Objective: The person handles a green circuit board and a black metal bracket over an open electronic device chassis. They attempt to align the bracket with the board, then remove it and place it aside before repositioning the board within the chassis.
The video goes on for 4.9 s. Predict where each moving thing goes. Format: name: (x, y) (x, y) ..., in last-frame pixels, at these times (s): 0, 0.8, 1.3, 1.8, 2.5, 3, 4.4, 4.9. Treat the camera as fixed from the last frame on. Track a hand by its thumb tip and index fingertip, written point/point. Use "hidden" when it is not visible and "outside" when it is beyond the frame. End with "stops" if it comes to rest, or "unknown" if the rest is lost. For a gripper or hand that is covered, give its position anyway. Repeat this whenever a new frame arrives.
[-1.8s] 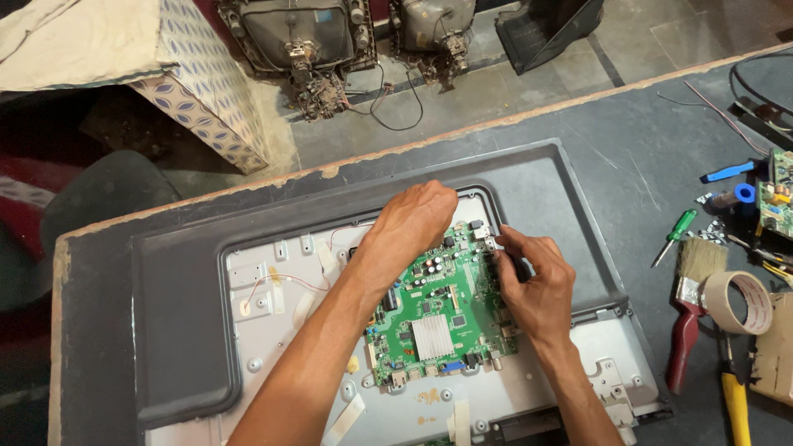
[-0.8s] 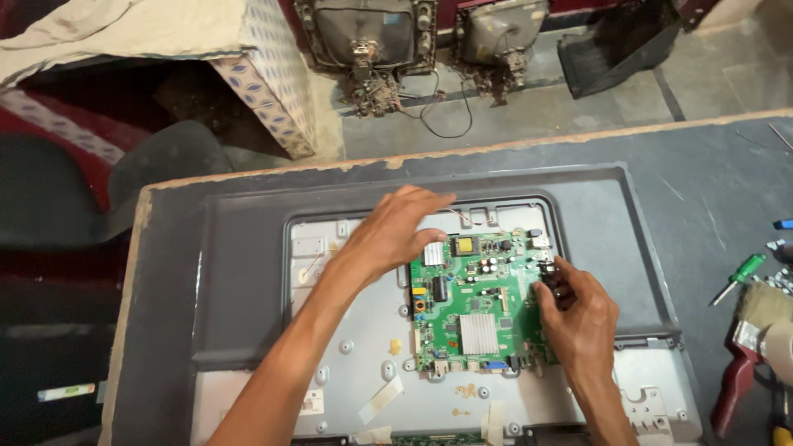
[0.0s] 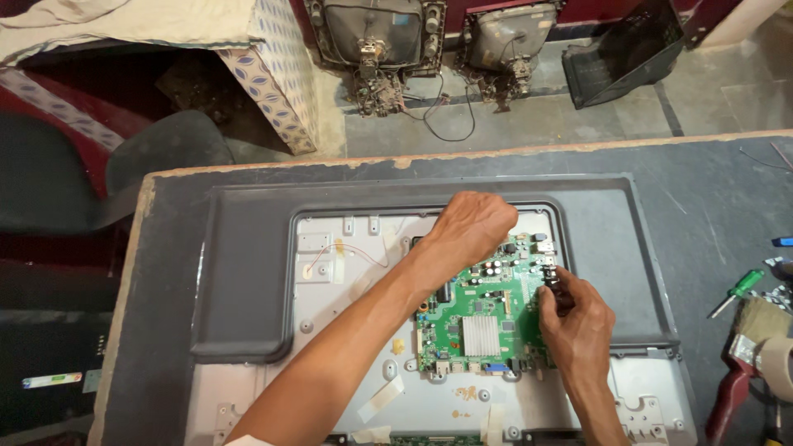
green circuit board with silver heatsink: (484, 306) (486, 303) (487, 304) (487, 301) (491, 326) (496, 329) (483, 355) (498, 334)
thin red and white wire: (421, 218) (453, 201) stops
left hand: (495, 225)/(492, 228) (406, 312)/(399, 284) (402, 313)/(407, 282) (407, 311)/(411, 282) (411, 314)/(414, 282) (413, 290)/(423, 257) (397, 347)/(397, 311) (479, 412)/(482, 394)
right hand: (547, 290)/(557, 270) (549, 290)/(564, 269) (549, 288)/(563, 268) (551, 290)/(567, 268) (560, 338)/(574, 324) (558, 361)/(572, 338) (553, 351)/(551, 318) (482, 269)/(461, 244)

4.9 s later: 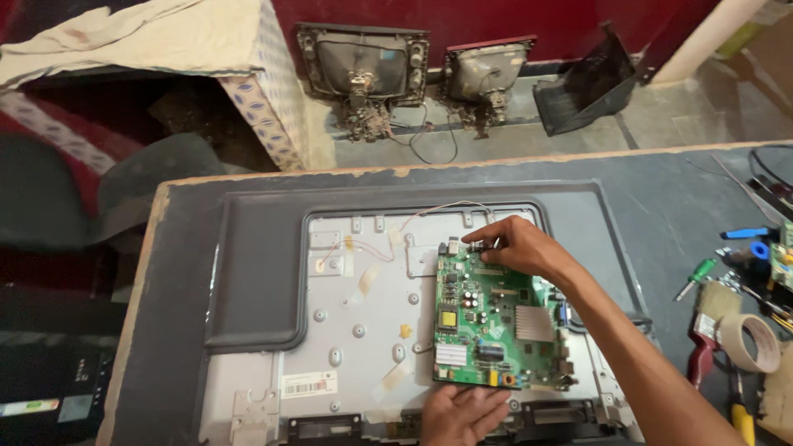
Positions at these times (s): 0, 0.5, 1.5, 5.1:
green circuit board with silver heatsink: (499, 318) (483, 308) (481, 306) (556, 284)
left hand: (485, 391)/(485, 378) (470, 378)/(481, 369) (457, 371)/(478, 373) (578, 304)/(536, 269)
right hand: (483, 259)/(463, 238) (469, 253)/(450, 234) (464, 251)/(454, 233) outside

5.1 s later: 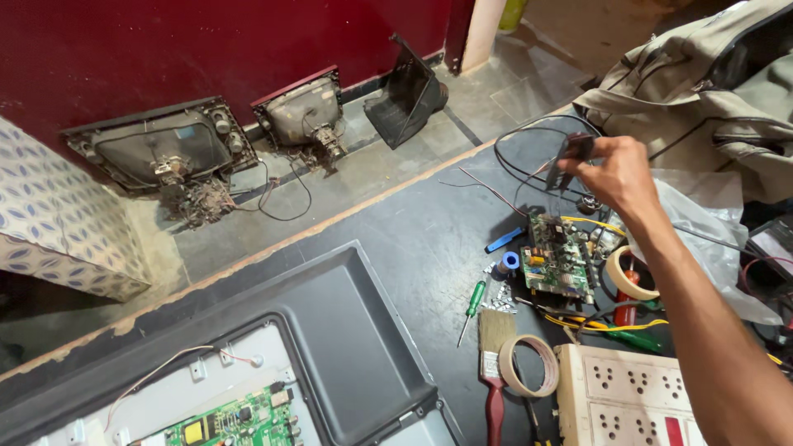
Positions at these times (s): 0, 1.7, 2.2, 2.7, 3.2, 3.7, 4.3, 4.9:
black metal bracket: (567, 161) (246, 422) outside outside outside outside outside outside
spare circuit board with attached wires: (556, 255) (587, 257) (539, 311) stops
left hand: (308, 424)/(267, 390) outside/(269, 422) outside outside outside outside outside outside
right hand: (567, 166)/(570, 153) (597, 255)/(597, 221) (580, 384)/(592, 349) outside outside outside outside outside

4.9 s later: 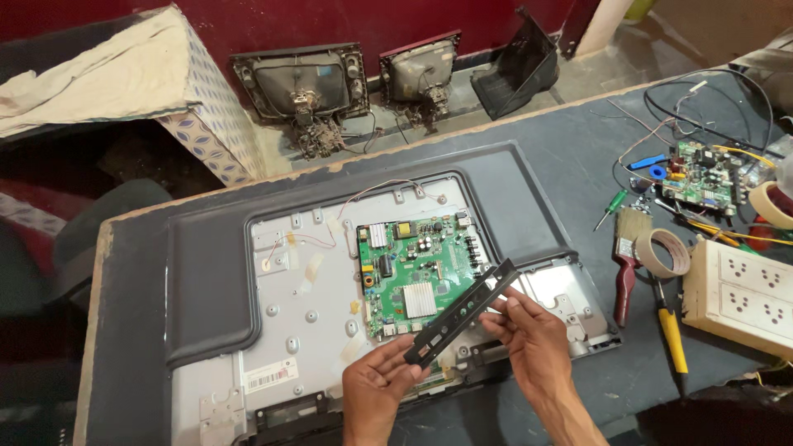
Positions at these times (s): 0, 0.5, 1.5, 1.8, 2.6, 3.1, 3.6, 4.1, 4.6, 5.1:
black metal bracket: (461, 313) (478, 297) (485, 314) (489, 310) (486, 312) (469, 316) (439, 328) (432, 333) stops
left hand: (418, 369)/(412, 339) (466, 366)/(446, 333) (453, 376)/(437, 347) (463, 375)/(447, 345) (462, 378)/(448, 345) (408, 352)/(390, 318) (368, 343)/(354, 310) (365, 342)/(353, 311) (366, 341)/(355, 312) (360, 334)/(348, 304)
right hand: (514, 301)/(502, 287) (502, 296)/(494, 278) (521, 301)/(513, 286) (523, 298)/(514, 284) (521, 301)/(511, 286) (524, 309)/(516, 297) (511, 325)/(508, 313) (503, 335)/(504, 320) (503, 333)/(504, 317) (495, 337)/(497, 320)

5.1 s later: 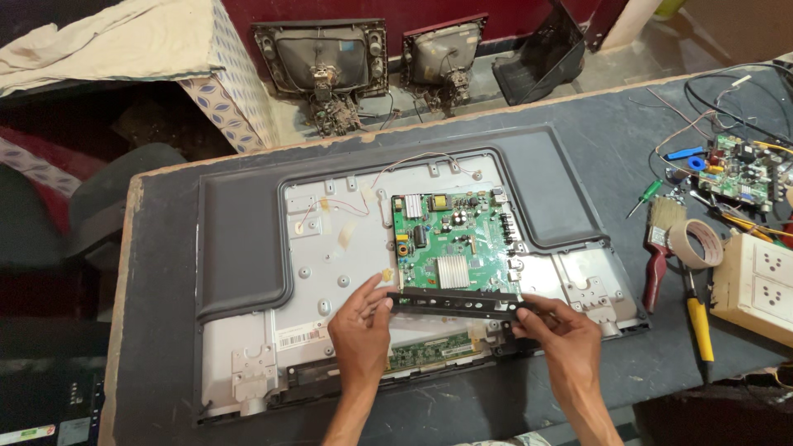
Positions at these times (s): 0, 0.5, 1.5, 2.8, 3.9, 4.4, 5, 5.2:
black metal bracket: (456, 304) (466, 285) (491, 324) (456, 313) stops
left hand: (390, 301)/(379, 272) (497, 324)/(485, 297) (427, 340)/(429, 293) (388, 322)/(389, 311) (392, 308)/(391, 300) (396, 312)/(394, 300) stops
right hand: (523, 314)/(524, 298) (532, 333)/(537, 328) (543, 326)/(549, 317) (526, 307)/(519, 295) (521, 298)/(514, 285) stops

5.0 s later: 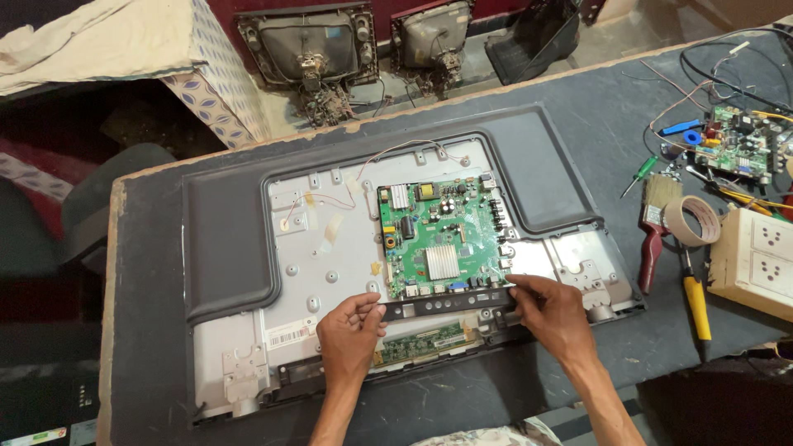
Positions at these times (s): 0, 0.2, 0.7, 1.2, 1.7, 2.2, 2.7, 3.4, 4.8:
black metal bracket: (447, 304) (448, 304) (453, 303) (478, 291) (492, 283) (498, 275) (509, 242) (523, 231) (511, 224)
left hand: (382, 307)/(379, 297) (383, 310)/(380, 298) (399, 330)/(391, 310) (424, 334)/(416, 314) (442, 334)/(431, 311) (462, 335)/(446, 311) (484, 306)/(466, 283) (460, 235)/(460, 215) (480, 178)/(498, 162)
right hand: (514, 293)/(508, 278) (513, 293)/(507, 278) (522, 284)/(519, 261) (550, 264)/(550, 235) (557, 253)/(554, 225) (558, 240)/(553, 213) (554, 203)/(547, 179) (586, 238)/(582, 217) (526, 293)/(525, 261)

